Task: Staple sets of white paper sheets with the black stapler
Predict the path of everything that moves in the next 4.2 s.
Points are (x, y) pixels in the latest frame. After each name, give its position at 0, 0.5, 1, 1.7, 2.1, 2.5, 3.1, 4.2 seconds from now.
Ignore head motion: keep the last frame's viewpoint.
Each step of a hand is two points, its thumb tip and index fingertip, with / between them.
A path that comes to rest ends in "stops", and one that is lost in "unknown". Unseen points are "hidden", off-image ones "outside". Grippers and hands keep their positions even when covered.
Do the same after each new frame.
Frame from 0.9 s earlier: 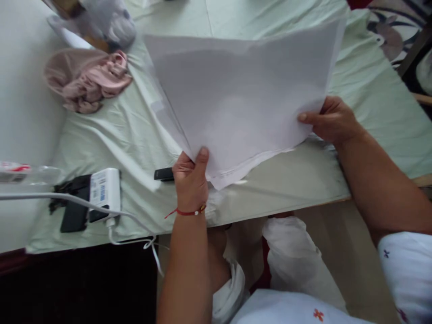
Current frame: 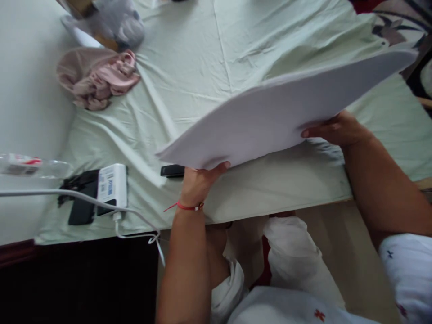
stack of white paper sheets: (270, 115) (270, 120) (275, 107) (257, 114) (257, 114) (263, 127) (264, 120) (265, 115)
black stapler: (177, 171) (177, 171) (177, 171) (177, 171) (177, 171) (177, 171) (189, 172) (195, 171)
left hand: (231, 161)/(214, 143) (231, 160)/(217, 156) (226, 151)/(218, 151) (223, 148)/(216, 147) (229, 155)/(219, 145) (205, 159)/(210, 172) (193, 175)/(194, 159) (200, 173)/(200, 158)
right hand: (296, 136)/(303, 119) (293, 135)/(301, 122) (292, 132)/(298, 121) (292, 129)/(300, 122) (291, 135)/(293, 127) (290, 135)/(294, 136) (289, 134)/(296, 134) (289, 129)/(300, 128)

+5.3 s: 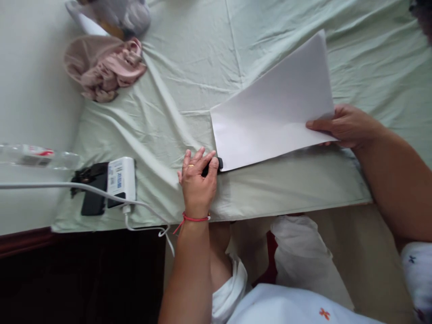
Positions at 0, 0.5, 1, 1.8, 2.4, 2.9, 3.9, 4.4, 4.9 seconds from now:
stack of white paper sheets: (275, 112) (272, 114) (274, 101) (272, 107) (280, 100) (277, 102) (279, 96) (276, 91) (268, 77)
black stapler: (206, 167) (196, 166) (186, 165) (182, 167) stops
right hand: (303, 129)/(310, 127) (300, 128)/(307, 127) (302, 121)/(311, 118) (307, 107)/(314, 111) (310, 104)/(318, 107) (309, 106)/(318, 109) (313, 105)/(321, 107) (314, 112)/(322, 109) (323, 121)/(331, 105)

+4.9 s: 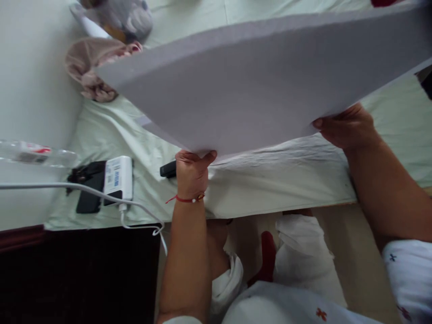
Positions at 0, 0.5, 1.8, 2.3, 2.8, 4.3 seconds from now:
stack of white paper sheets: (260, 86) (280, 106) (267, 99) (253, 122) (252, 117) (277, 103)
black stapler: (174, 168) (174, 168) (174, 168) (174, 168) (174, 168) (186, 162)
left hand: (220, 153)/(203, 158) (229, 158)/(216, 145) (224, 140)/(218, 137) (232, 147)/(226, 146) (230, 145)/(224, 145) (185, 168)/(188, 152)
right hand: (311, 126)/(318, 112) (303, 134)/(312, 114) (292, 138)/(298, 126) (289, 128)/(302, 138) (297, 128)/(303, 126) (298, 116)/(316, 121)

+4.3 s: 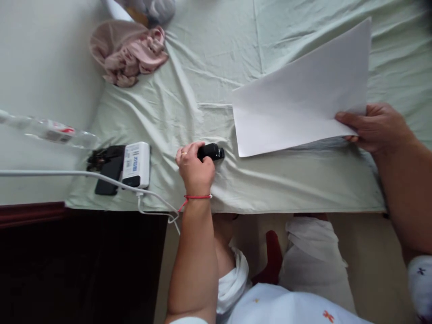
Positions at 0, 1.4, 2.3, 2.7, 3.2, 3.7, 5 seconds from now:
stack of white paper sheets: (304, 99) (298, 103) (298, 99) (302, 91) (301, 84) (301, 88) (294, 94)
black stapler: (204, 153) hidden (218, 153) (208, 154) stops
right hand: (326, 115)/(346, 121) (320, 117)/(340, 123) (320, 114)/(343, 124) (329, 108)/(344, 111) (333, 104)/(349, 106) (347, 111)/(347, 105) (342, 118)/(342, 110)

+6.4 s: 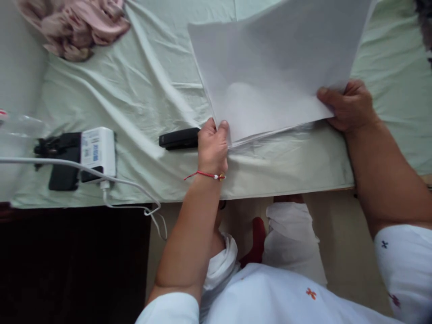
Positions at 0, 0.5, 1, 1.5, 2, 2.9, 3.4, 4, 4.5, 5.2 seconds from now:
stack of white paper sheets: (277, 67) (281, 67) (284, 65) (289, 62) (281, 68) (280, 94) (279, 95) (289, 51) (299, 30) (288, 66)
left hand: (229, 115)/(226, 119) (233, 114)/(228, 121) (230, 112)/(224, 131) (236, 124)/(228, 133) (228, 106)/(226, 130) (226, 108)/(226, 121) (230, 115)/(227, 122) (234, 106)/(223, 117) (224, 109)/(214, 108) (232, 129)/(224, 118)
right hand: (317, 97)/(320, 92) (319, 88)/(320, 81) (321, 86)/(322, 78) (325, 86)/(326, 77) (322, 89)/(325, 82) (323, 89)/(322, 88) (319, 95)/(322, 85) (338, 84)/(344, 58) (336, 93)/(353, 53) (330, 104)/(342, 74)

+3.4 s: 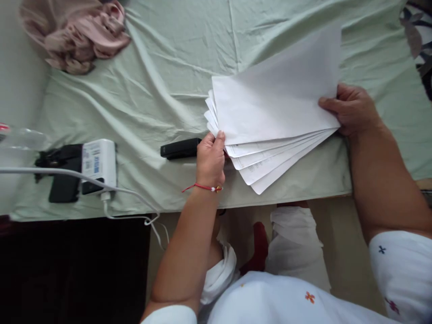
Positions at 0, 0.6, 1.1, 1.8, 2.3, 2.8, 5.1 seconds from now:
stack of white paper sheets: (277, 106) (284, 69) (294, 51) (284, 82) (285, 76) (315, 77) (284, 76)
left hand: (230, 126)/(227, 133) (233, 119)/(222, 129) (224, 124)/(214, 121) (232, 141)/(224, 131) (239, 145)/(230, 135) (238, 134)/(229, 126) (237, 131)/(237, 132)
right hand: (314, 105)/(317, 95) (333, 97)/(337, 72) (331, 105)/(345, 68) (325, 115)/(336, 87) (315, 119)/(324, 94) (304, 122)/(315, 102) (315, 90)/(306, 95)

